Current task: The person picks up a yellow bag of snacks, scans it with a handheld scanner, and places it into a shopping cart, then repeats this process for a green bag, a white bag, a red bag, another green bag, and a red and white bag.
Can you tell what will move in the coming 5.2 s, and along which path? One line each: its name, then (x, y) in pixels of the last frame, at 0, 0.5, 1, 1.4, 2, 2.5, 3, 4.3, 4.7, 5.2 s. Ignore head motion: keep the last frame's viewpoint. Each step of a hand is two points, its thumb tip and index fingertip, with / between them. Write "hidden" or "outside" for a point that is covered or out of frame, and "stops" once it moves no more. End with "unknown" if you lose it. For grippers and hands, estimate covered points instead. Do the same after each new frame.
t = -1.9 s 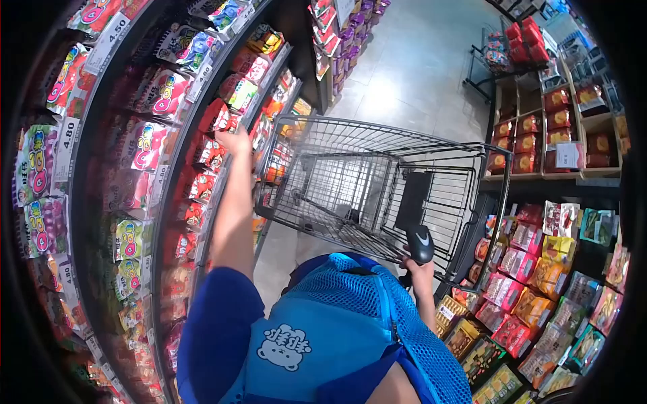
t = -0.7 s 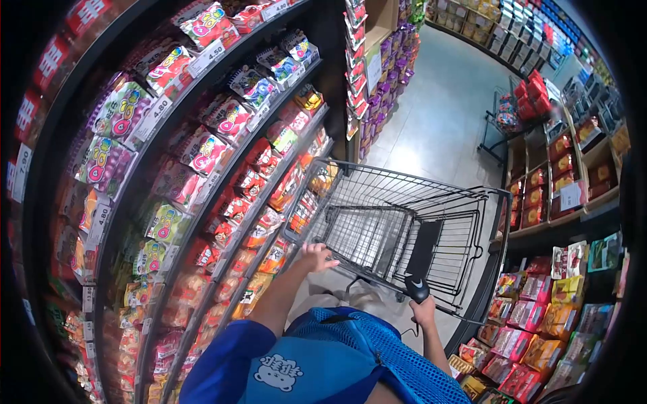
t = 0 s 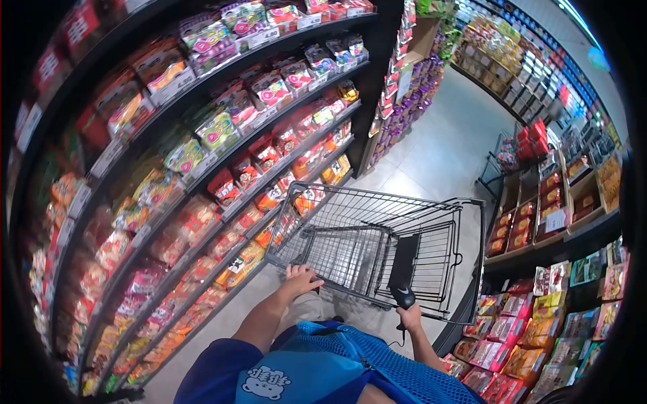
black wire shopping cart: (374, 250) (354, 293) (327, 352) (291, 391) outside outside outside outside outside outside
black handheld barcode scanner: (402, 296) (395, 328) (388, 356) (354, 387) outside outside outside outside hidden hidden
left hand: (323, 283)/(315, 276) (313, 338)/(303, 331) (312, 394)/(304, 390) outside outside outside outside unknown
right hand: (398, 310)/(402, 310) (394, 340)/(399, 335) (389, 368)/(389, 363) (360, 396)/(357, 393) outside outside outside unknown

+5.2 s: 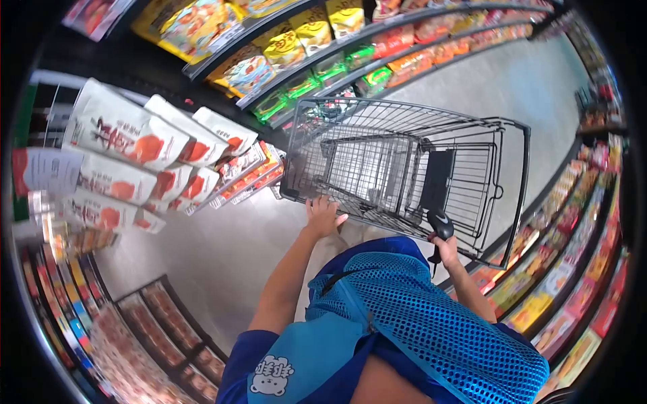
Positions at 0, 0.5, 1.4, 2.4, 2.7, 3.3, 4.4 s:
black wire shopping cart: (402, 174) (413, 185) (454, 167) (457, 159) (456, 157) (454, 161) (451, 146)
black handheld barcode scanner: (440, 224) (437, 244) (465, 219) (465, 207) (464, 206) (466, 206) (468, 202)
left hand: (346, 218)/(336, 204) (352, 206)/(347, 192) (389, 174)/(383, 163) (394, 162)/(390, 149) (394, 162)/(390, 149) (379, 147)/(378, 139) (380, 144)/(379, 140)
right hand: (434, 241)/(431, 239) (426, 253)/(426, 251) (455, 225)/(454, 224) (454, 214)/(454, 215) (454, 214)/(454, 214) (456, 211)/(454, 215) (459, 206)/(458, 211)

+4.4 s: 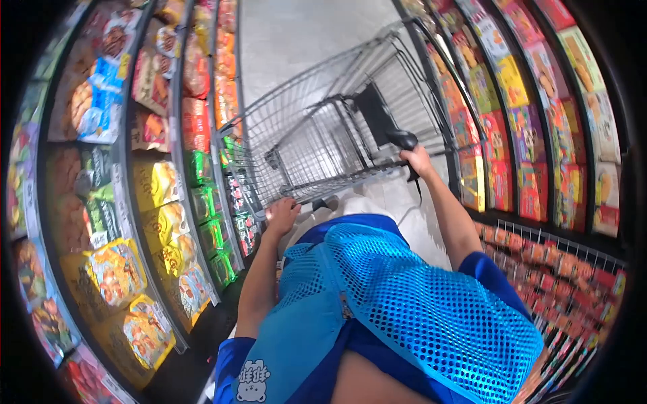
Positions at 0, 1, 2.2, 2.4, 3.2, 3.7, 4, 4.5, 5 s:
black handheld barcode scanner: (402, 139) (357, 165) (348, 173) (353, 172) (327, 139) (343, 116) (340, 115) (351, 151) (291, 177)
yellow snack bag: (142, 333) (142, 333) (150, 346) (170, 367) (289, 243) (258, 179) (245, 163) (176, 154) (178, 158)
left hand: (300, 208)/(296, 202) (194, 339)/(184, 348) (164, 380)/(158, 380) outside (228, 221)/(230, 203) (234, 242)/(248, 201) (261, 191)/(249, 176) (198, 176)/(182, 168) (202, 176)/(186, 169)
right hand: (402, 154)/(406, 155) (369, 181)/(367, 177) (358, 191)/(355, 183) (362, 191)/(359, 181) (331, 178)/(314, 151) (332, 149)/(326, 130) (326, 148)/(321, 130) (357, 176)/(355, 165) (305, 208)/(301, 199)

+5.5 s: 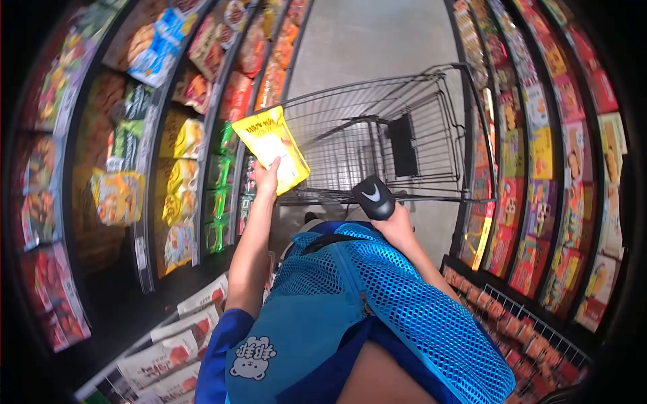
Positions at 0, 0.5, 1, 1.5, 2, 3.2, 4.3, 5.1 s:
black handheld barcode scanner: (374, 197) (427, 229) (394, 200) (346, 202) (341, 207) (316, 188) (354, 171) (326, 189)
yellow snack bag: (273, 149) (348, 166) stops
yellow snack bag: (115, 196) (115, 196) (115, 196) (115, 196) (108, 205) (262, 215) (214, 115) (247, 130)
left hand: (279, 158)/(272, 152) (350, 170)/(340, 167) (307, 185)/(305, 180) (126, 230)/(113, 241) (111, 230)/(101, 231) (237, 216)/(253, 208) (189, 152)/(193, 137) (236, 148)/(239, 143)
right hand: (373, 218)/(375, 202) (417, 245)/(424, 234) (395, 221)/(400, 208) (350, 221)/(350, 206) (346, 227)/(346, 212) (311, 224)/(309, 197) (354, 191)/(354, 187) (329, 215)/(329, 192)

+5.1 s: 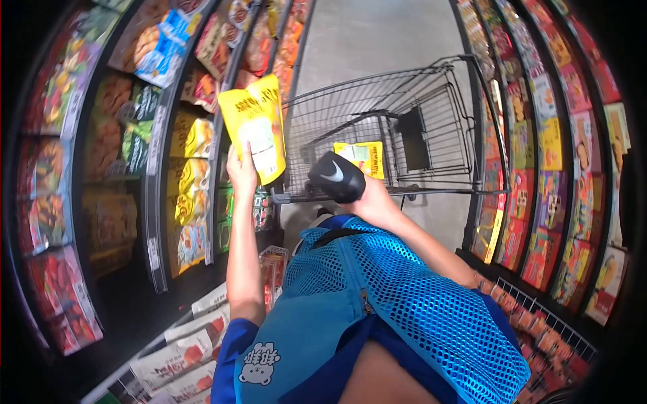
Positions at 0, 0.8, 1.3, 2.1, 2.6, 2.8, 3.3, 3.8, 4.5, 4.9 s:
black wire shopping cart: (382, 136) (382, 136) (378, 140) (382, 94) (386, 92) stops
black handheld barcode scanner: (337, 178) (420, 191) (415, 177) (416, 116) (416, 114) (413, 114) (351, 82) (344, 76) (423, 107) (387, 96)
yellow snack bag: (255, 127) (369, 89) stops
light green chickpea bag: (123, 146) (123, 146) (123, 146) (123, 146) (119, 153) (124, 158) (181, 153) (285, 111) (303, 65) (307, 53)
left hand: (245, 143)/(248, 138) (358, 149)/(356, 141) (343, 192)/(335, 184) (260, 114)/(249, 106) (114, 172)/(109, 173) (124, 172)/(114, 168) (160, 124)/(170, 119) (265, 98)/(283, 88) (308, 76)/(302, 70) (311, 65)/(304, 60)
right hand: (341, 203)/(340, 180) (419, 206)/(424, 190) (419, 193)/(419, 178) (415, 130)/(417, 124) (415, 129)/(417, 130) (412, 129)/(414, 129) (345, 106)/(349, 95) (340, 96)/(337, 82) (419, 120)/(421, 119) (388, 111)/(389, 116)

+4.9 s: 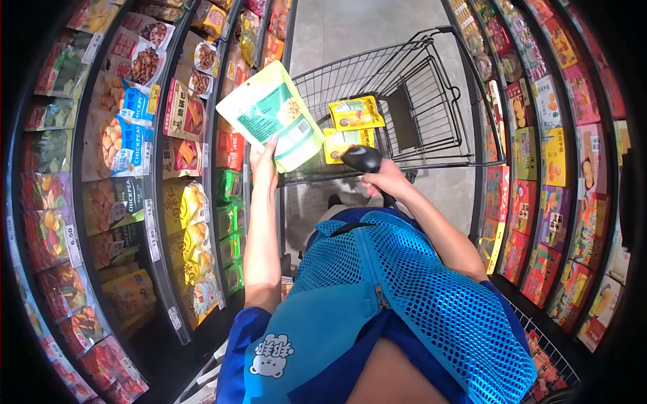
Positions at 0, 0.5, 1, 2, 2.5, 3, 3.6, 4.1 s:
black handheld barcode scanner: (362, 159) (358, 152) (447, 205) (414, 175) (389, 173) (381, 170) (392, 136) (423, 150)
light green chickpea bag: (271, 116) (276, 118) (368, 138) (372, 158) stops
dark and light green chickpea bag: (114, 203) (114, 203) (114, 203) (117, 201) (118, 224) (132, 250) (247, 172) (194, 112)
left hand: (274, 137)/(268, 127) (282, 138)/(275, 130) (361, 143)/(352, 118) (117, 213)/(116, 239) (116, 242)/(121, 248) (139, 276)/(135, 269) (262, 140)/(271, 150) (214, 71)/(220, 82)
right hand: (364, 178)/(366, 181) (361, 180)/(360, 177) (440, 223)/(442, 217) (414, 191)/(415, 188) (390, 191)/(392, 181) (384, 187)/(386, 174) (386, 162)/(389, 148) (418, 168)/(417, 167)

